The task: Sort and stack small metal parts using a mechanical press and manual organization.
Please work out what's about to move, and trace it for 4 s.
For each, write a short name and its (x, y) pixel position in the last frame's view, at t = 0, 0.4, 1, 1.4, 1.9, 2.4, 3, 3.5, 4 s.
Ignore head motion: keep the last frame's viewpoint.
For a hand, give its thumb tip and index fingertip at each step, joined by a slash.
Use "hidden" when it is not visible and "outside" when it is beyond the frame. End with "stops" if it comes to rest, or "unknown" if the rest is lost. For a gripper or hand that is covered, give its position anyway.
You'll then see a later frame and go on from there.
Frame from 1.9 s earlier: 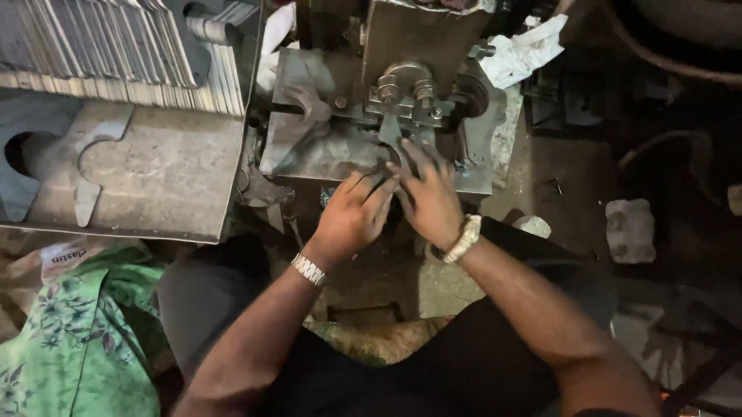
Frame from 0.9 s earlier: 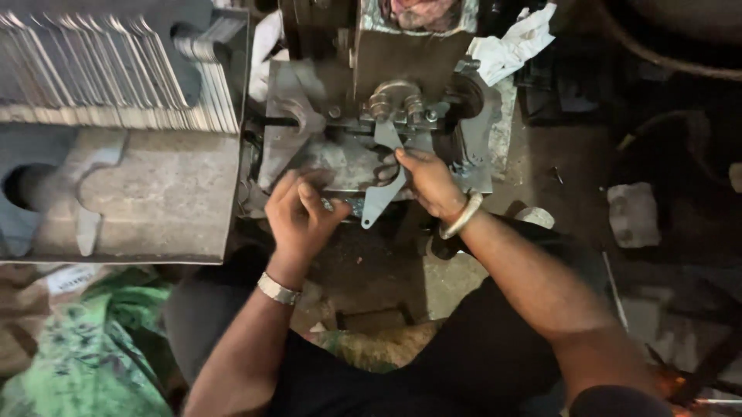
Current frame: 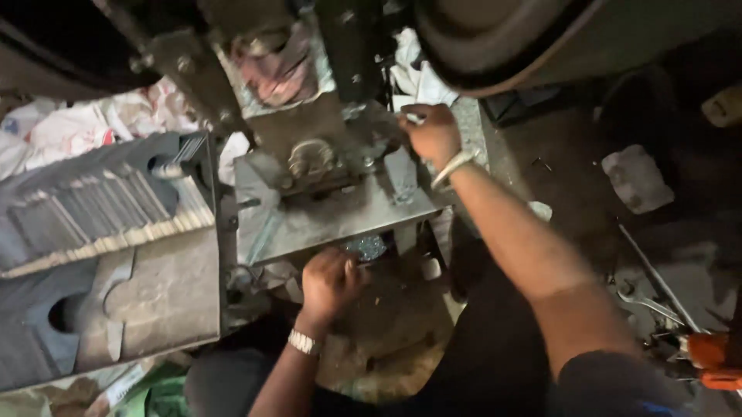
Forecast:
thick stack of notched metal plates: (398, 166) (422, 134) (392, 158) (404, 163) (408, 156) (397, 152) (385, 153) stops
left hand: (354, 258)/(353, 260) (433, 170)/(411, 123) (409, 160)/(401, 136) (421, 154)/(410, 124) (426, 129)/(413, 110) (399, 150)/(382, 111) (368, 143)/(353, 123) (366, 137)/(354, 128) (365, 130)/(351, 127)
right hand: (408, 115)/(411, 109) (448, 98)/(446, 101) (438, 134)/(428, 115) (421, 107)/(405, 122) (430, 96)/(410, 122) (419, 105)/(421, 115) (401, 137)/(393, 116) (392, 150)/(389, 120) (385, 152)/(381, 120)

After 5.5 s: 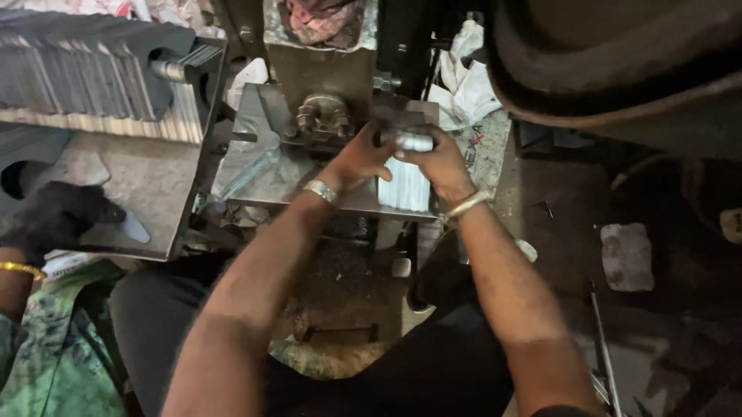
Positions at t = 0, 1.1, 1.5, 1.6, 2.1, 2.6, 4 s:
thick stack of notched metal plates: (407, 162) (465, 185) (419, 180) (416, 176) (415, 173) (414, 176) (447, 199)
left hand: (401, 146)/(384, 128) (467, 172)/(473, 148) (405, 165)/(400, 142) (404, 158)/(394, 143) (396, 171)/(383, 144) (400, 187)/(387, 161) (360, 333)/(383, 306)
right hand: (396, 158)/(402, 134) (423, 165)/(421, 141) (413, 173)/(421, 143) (411, 173)/(417, 143) (407, 169)/(421, 139) (392, 163)/(434, 162) (421, 181)/(452, 178)

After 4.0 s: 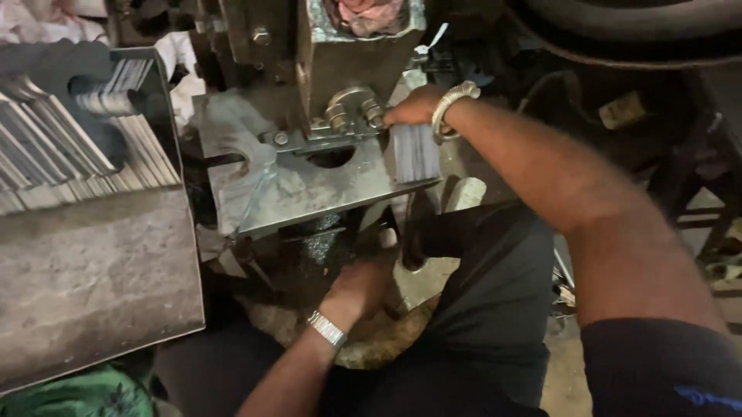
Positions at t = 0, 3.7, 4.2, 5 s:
thick stack of notched metal plates: (414, 133) (732, 132) (722, 121) hidden
right hand: (387, 121)/(411, 113) (729, 126)/(736, 147) (729, 119)/(725, 136) (514, 202)/(516, 189)

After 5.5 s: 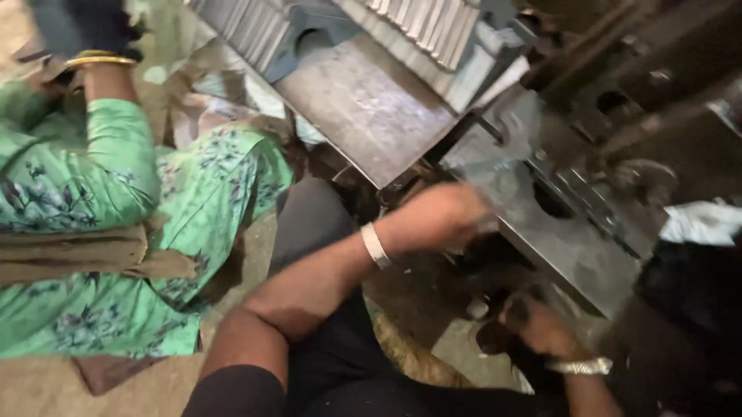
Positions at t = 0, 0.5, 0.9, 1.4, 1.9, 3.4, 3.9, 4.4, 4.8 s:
small bunch of notched metal plates: hidden hidden hidden hidden hidden (358, 122) (357, 131) (357, 130) (394, 135)
left hand: (482, 228)/(494, 212) (403, 146)/(406, 127) (468, 253)/(457, 241) (468, 256)/(453, 247) (416, 170)/(419, 155) (374, 113)/(357, 83) (372, 128)/(357, 94) (373, 129)/(374, 104) (415, 141)/(413, 115)
right hand: (498, 317)/(510, 301) (466, 367)/(471, 340) (469, 369)/(481, 343) (468, 377)/(478, 342) (470, 374)/(480, 351) (479, 364)/(484, 334) (478, 370)/(486, 338) (477, 367)/(487, 338) (470, 363)/(479, 332)

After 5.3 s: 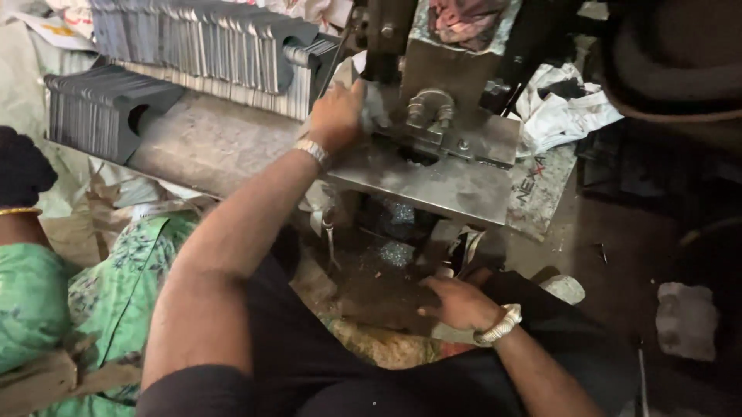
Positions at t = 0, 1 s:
left hand: (353, 110)/(354, 89) (223, 160)/(222, 151)
right hand: (421, 313)/(423, 282) (417, 335)/(416, 305)

